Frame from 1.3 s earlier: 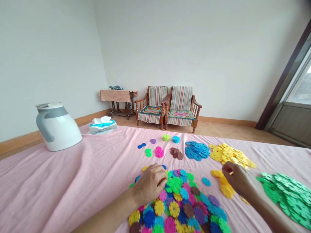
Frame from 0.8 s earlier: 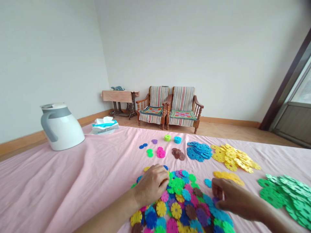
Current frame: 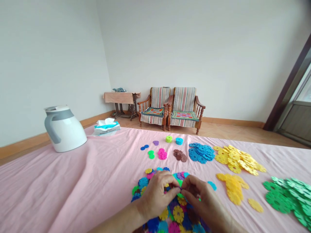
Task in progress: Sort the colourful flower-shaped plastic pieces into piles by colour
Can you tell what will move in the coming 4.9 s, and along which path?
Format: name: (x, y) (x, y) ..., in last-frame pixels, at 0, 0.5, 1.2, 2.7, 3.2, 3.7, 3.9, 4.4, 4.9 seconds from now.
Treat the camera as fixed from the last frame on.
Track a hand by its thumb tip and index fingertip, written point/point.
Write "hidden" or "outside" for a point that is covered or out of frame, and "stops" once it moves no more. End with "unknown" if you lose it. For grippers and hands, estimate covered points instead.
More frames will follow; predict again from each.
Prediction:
dark blue flower piece: (180, 188) (162, 164) (148, 146) (148, 146) hidden hidden hidden hidden hidden
dark blue flower piece: hidden hidden hidden outside (207, 203) (192, 174) (151, 145) (147, 146) (149, 147)
left hand: (180, 188)/(179, 190) (154, 143)/(153, 143) (166, 161)/(166, 161) (179, 173)/(182, 175) outside (188, 173)/(190, 177) (151, 146)/(152, 149) (144, 149)/(145, 148) outside/(191, 223)
right hand: (184, 190)/(185, 193) (193, 175)/(194, 182) (193, 176)/(193, 182) (213, 165)/(213, 170) (211, 168)/(211, 175) (209, 170)/(210, 177) (206, 170)/(207, 178) (203, 174)/(206, 183) (219, 231)/(200, 207)

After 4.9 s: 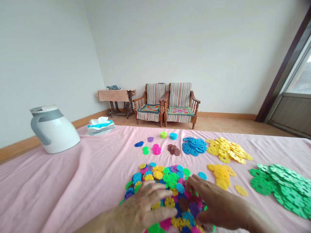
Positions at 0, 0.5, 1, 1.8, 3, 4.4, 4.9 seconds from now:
purple flower piece: hidden hidden hidden hidden hidden (147, 146) (150, 139)
left hand: outside/(179, 212) (176, 219)/(181, 188) (171, 212)/(173, 181) (152, 175)/(155, 173) (150, 173)/(154, 175) (145, 147)/(145, 149) (148, 140)/(149, 141)
right hand: (206, 216)/(190, 197) (194, 185)/(191, 183) (192, 206)/(183, 197) (178, 151)/(176, 151) (189, 181)/(186, 178) (191, 162)/(191, 166) (189, 164)/(189, 168)

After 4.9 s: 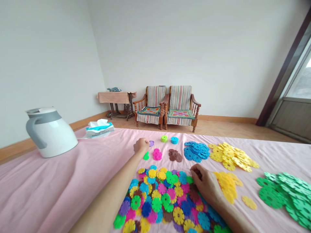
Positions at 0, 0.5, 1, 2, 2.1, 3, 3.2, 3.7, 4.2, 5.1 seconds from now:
dark blue flower piece: hidden hidden hidden (152, 169) (149, 170) (137, 150) stops
left hand: (149, 144)/(149, 145) (143, 173)/(145, 169) (141, 175)/(144, 171) (152, 170)/(154, 172) (150, 168)/(152, 170) (134, 150)/(135, 150) (134, 152)/(135, 149) (144, 176)/(146, 170) (143, 182)/(146, 174) (171, 179)/(170, 177)
right hand: (193, 171)/(192, 176) (192, 171)/(192, 176) (192, 171)/(192, 176) (191, 171)/(192, 176) (191, 171)/(192, 176) (191, 172)/(191, 176) (191, 172)/(192, 176) (191, 172)/(191, 176) (191, 172)/(192, 176) (178, 183)/(179, 188)

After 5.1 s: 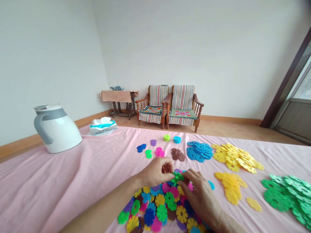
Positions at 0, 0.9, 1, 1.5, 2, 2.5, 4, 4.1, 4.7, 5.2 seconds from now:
left hand: (174, 177)/(172, 175) (159, 154)/(156, 156) (159, 155)/(156, 157) (154, 181)/(155, 177) (156, 199)/(160, 189) (160, 185)/(168, 187) (153, 169)/(158, 166) (154, 170)/(159, 166) (156, 173)/(158, 167) (158, 175)/(160, 168)
right hand: (181, 182)/(182, 187) (247, 157)/(243, 157) (235, 156)/(231, 156) (190, 175)/(191, 183) stops

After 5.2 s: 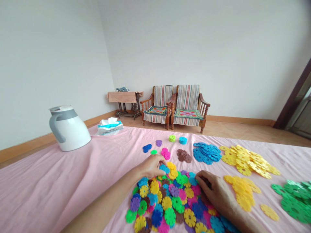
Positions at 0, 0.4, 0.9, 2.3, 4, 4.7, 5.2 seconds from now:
left hand: (164, 175)/(166, 168) (164, 176)/(166, 168) (164, 172)/(166, 167) (168, 167)/(173, 164) (168, 170)/(170, 173) (166, 180)/(172, 179) (174, 192)/(178, 186)
right hand: (197, 177)/(197, 184) (197, 177)/(197, 184) (197, 177)/(197, 184) (197, 177)/(196, 183) (238, 175)/(251, 182) (184, 183)/(180, 180) (185, 190)/(184, 196)

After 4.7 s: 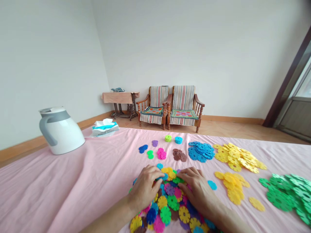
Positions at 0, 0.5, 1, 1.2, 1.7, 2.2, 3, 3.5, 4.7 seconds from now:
green flower piece: hidden hidden (162, 168) (149, 154) (149, 156) (149, 156) hidden hidden hidden
pink flower piece: hidden hidden (151, 172) (151, 172) (151, 172) (151, 172) (159, 156) (160, 154) (164, 152)
left hand: (162, 180)/(168, 179) (169, 191)/(174, 184) (159, 168)/(162, 170) (148, 156)/(149, 158) (155, 158)/(156, 153) (149, 162)/(152, 162) (156, 156)/(158, 160) (157, 154)/(159, 156) (161, 157)/(163, 157)
right hand: (179, 182)/(176, 179) (180, 188)/(179, 194) (187, 177)/(183, 175) (197, 169)/(193, 170) (196, 171)/(192, 172) stops

